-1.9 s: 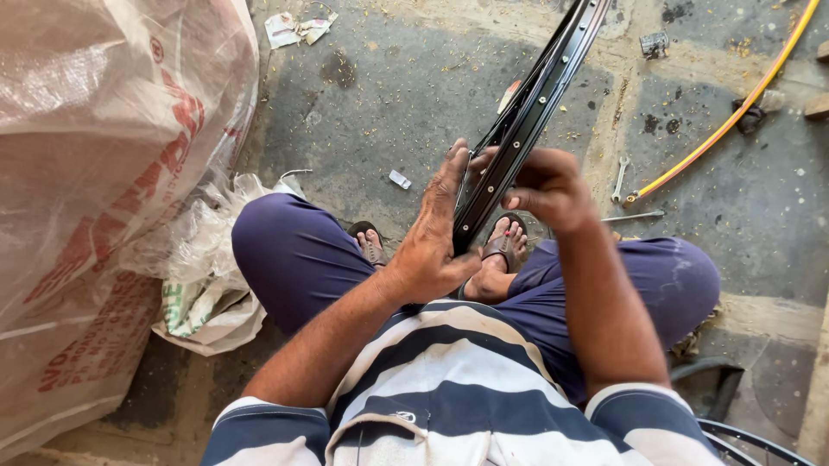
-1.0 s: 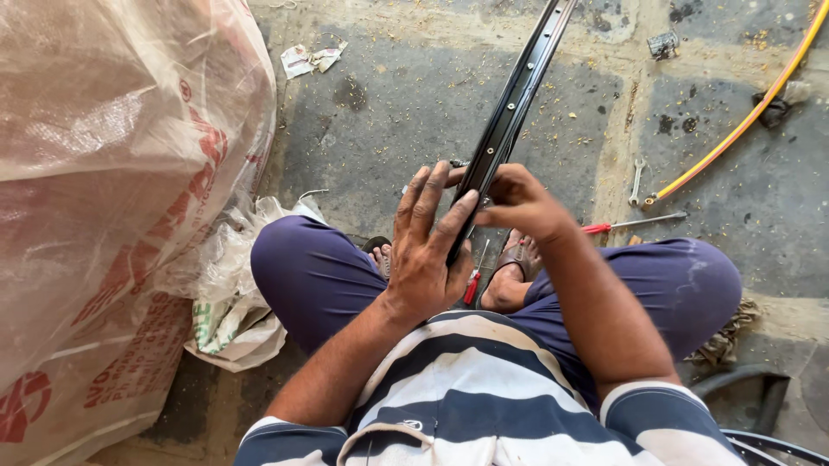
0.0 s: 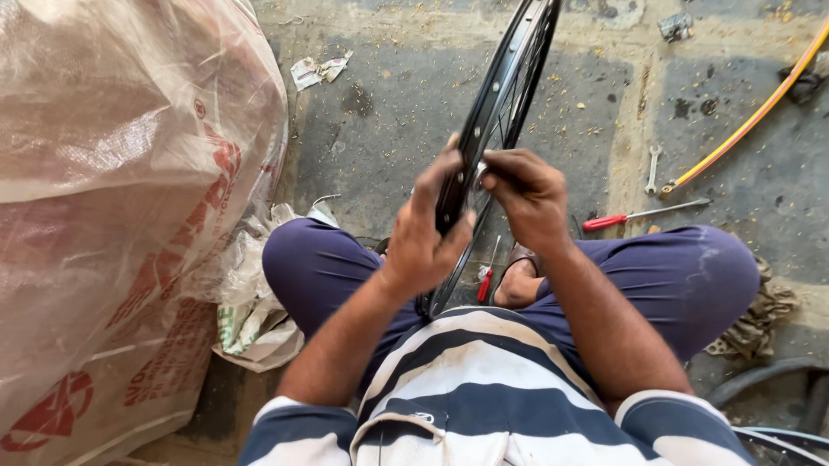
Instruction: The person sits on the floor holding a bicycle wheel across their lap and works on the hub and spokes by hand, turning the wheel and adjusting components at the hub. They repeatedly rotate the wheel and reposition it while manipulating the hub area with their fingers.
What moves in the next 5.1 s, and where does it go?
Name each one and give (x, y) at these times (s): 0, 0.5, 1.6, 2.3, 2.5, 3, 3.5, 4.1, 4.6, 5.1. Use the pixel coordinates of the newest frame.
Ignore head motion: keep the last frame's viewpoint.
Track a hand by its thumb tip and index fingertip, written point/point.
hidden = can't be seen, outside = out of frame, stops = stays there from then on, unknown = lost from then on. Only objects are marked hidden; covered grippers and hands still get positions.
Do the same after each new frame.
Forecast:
black spoked bicycle wheel: (484, 145) (498, 153) (487, 169) (494, 163) (492, 169) (495, 167) (490, 165) (506, 174) (511, 180) (514, 180)
left hand: (467, 210)/(453, 152) (472, 232)/(460, 206) (491, 264)/(423, 181) (498, 272)/(430, 183) (501, 278)/(429, 185) (509, 276)/(435, 173) (491, 260)/(440, 162) (484, 193)/(509, 185) (484, 208)/(504, 204) (484, 209)/(504, 194)
right hand: (484, 185)/(485, 167) (466, 186)/(453, 200) (470, 220)/(459, 193) (456, 226)/(469, 189) (473, 238)/(465, 208) (500, 222)/(488, 186) (495, 215)/(476, 191) (496, 213)/(496, 169) (485, 206)/(497, 180) (485, 199)/(508, 195)

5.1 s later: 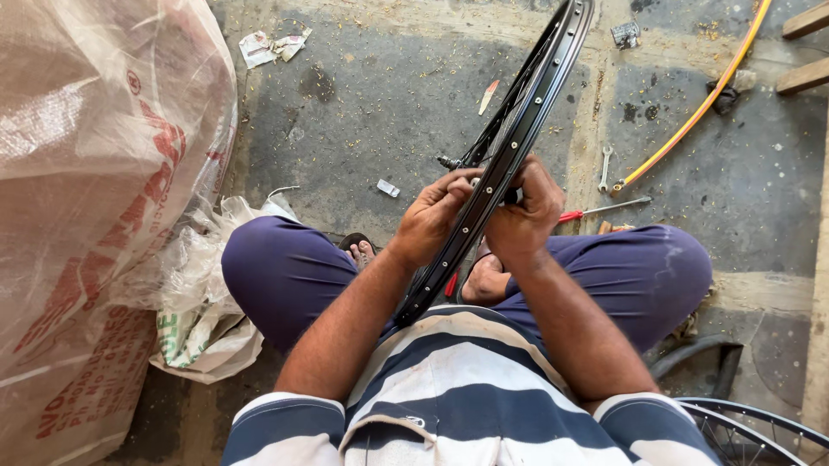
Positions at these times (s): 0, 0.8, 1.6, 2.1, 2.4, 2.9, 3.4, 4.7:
black spoked bicycle wheel: (497, 160) (497, 161) (483, 161) (471, 144) (474, 152) (472, 148) (466, 146) (478, 145)
left hand: (464, 189)/(485, 174) (464, 188)/(489, 180) (506, 168)/(510, 92) (462, 224)/(441, 172) (478, 235)/(418, 158) (476, 238)/(414, 156) (473, 239)/(411, 157) (481, 234)/(422, 155)
right hand: (469, 179)/(493, 175) (481, 201)/(486, 167) (486, 191)/(486, 174) (467, 160)/(457, 158) (445, 182)/(453, 160) (446, 182)/(457, 162) (444, 192)/(458, 157) (456, 196)/(469, 151)

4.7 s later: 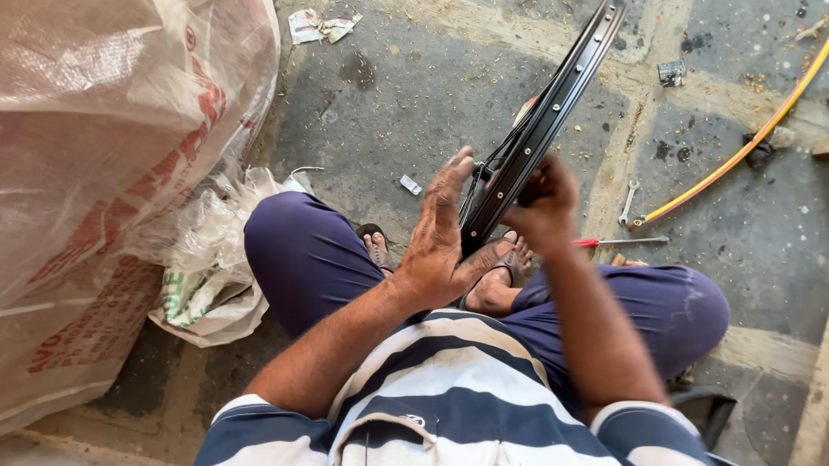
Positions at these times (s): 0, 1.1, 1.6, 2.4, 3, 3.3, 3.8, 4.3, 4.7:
black spoked bicycle wheel: (518, 160) (498, 166) (492, 165) (497, 160) (499, 162) (509, 164) (516, 161) (511, 168) (535, 168)
small metal spoke key: hidden hidden (473, 182) (505, 187) (499, 197) (495, 202) (491, 214) hidden hidden
left hand: (507, 249)/(464, 162) (485, 239)/(450, 153) (482, 229)/(464, 149) (490, 243)/(469, 160) (541, 153)/(522, 53) (533, 157)/(532, 99) (482, 227)/(485, 185) (488, 236)/(484, 185) (508, 257)/(463, 159)
right hand: (485, 207)/(505, 165) (487, 202)/(465, 171) (456, 179)/(452, 150) (482, 186)/(489, 169) (486, 177)/(477, 169) (472, 199)/(484, 174) (487, 233)/(494, 213) (500, 199)/(499, 181) (497, 216)/(519, 204)

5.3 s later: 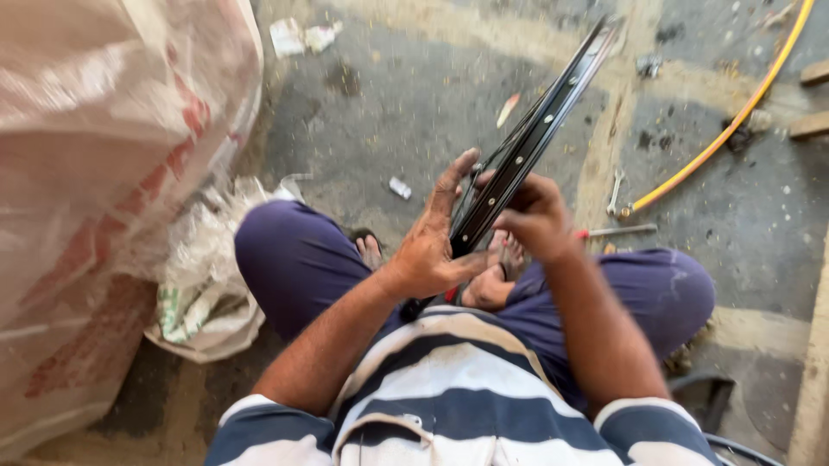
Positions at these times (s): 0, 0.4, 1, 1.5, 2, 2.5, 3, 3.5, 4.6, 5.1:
black spoked bicycle wheel: (510, 173) (496, 170) (497, 171) (513, 168) (516, 172) (514, 173) (507, 173) (492, 158) (487, 159) (494, 157)
small metal spoke key: hidden hidden hidden hidden hidden (530, 210) (528, 212) (509, 207) hidden (502, 188)
left hand: (490, 255)/(463, 152) (468, 175)/(494, 162) (472, 188)/(495, 178) (476, 193)/(500, 184) (477, 197)/(495, 199) (482, 190)/(503, 181) (488, 193)/(508, 194) (508, 187)/(503, 71) (487, 243)/(454, 139) (485, 249)/(442, 145)
right hand: (480, 210)/(482, 178) (498, 189)/(507, 168) (484, 180)/(501, 161) (485, 188)/(504, 179) (484, 186)/(503, 181) (487, 194)/(508, 176) (495, 222)/(489, 175) (482, 199)/(497, 166) (483, 178)/(501, 162) (488, 167)/(518, 168)

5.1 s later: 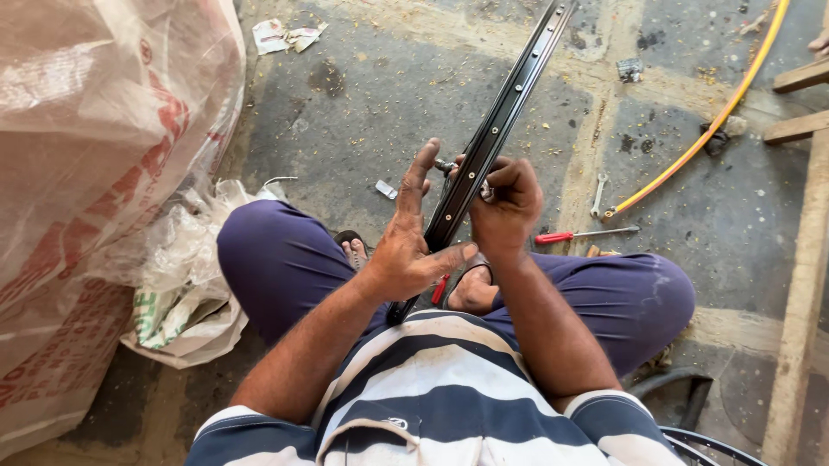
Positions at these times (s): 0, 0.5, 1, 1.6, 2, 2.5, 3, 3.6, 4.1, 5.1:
black spoked bicycle wheel: (479, 160) (479, 160) (492, 161) (493, 158) (502, 163) (497, 159) (493, 161) (500, 161) (494, 153) (494, 159)
small metal spoke key: (487, 192) (483, 187) (490, 193) (499, 201) (502, 203) (506, 205) hidden hidden (498, 203) hidden
left hand: (470, 253)/(426, 148) (471, 253)/(428, 151) (475, 262)/(436, 159) (477, 262)/(434, 158) (482, 266)/(436, 162) (477, 258)/(439, 159) (475, 260)/(437, 165) (479, 261)/(437, 167) (474, 259)/(433, 162) (474, 259)/(430, 165)
right hand: (473, 171)/(503, 172) (485, 179)/(470, 164) (466, 203)/(473, 178) (461, 187)/(494, 176) (453, 178)/(466, 161) (462, 194)/(492, 195) (496, 204)/(466, 173) (461, 165)/(475, 144) (459, 183)/(490, 192) (451, 163)/(458, 148)

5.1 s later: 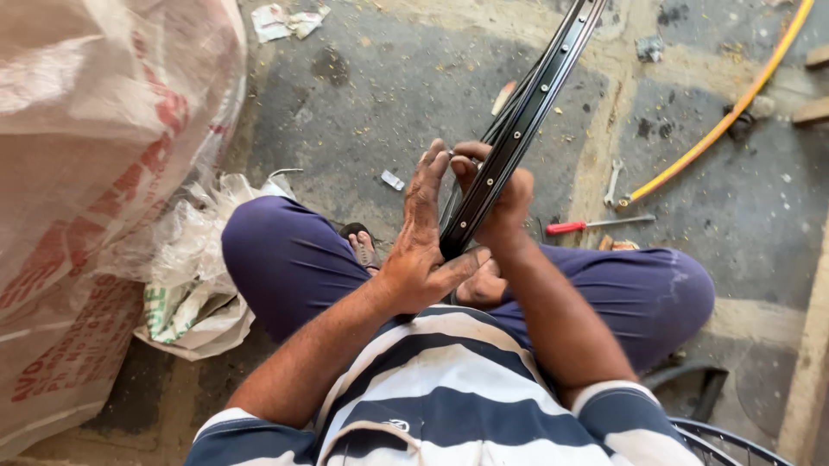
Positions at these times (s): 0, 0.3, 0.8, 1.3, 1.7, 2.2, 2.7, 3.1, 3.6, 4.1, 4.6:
right hand: (457, 154)/(465, 138) (474, 186)/(492, 159) (519, 192)/(505, 155) (458, 192)/(486, 162) (452, 161)/(462, 146) (453, 178)/(500, 171) (495, 190)/(470, 150) (501, 193)/(471, 161) (508, 181)/(490, 157) (506, 188)/(495, 169) (492, 184)/(483, 151)

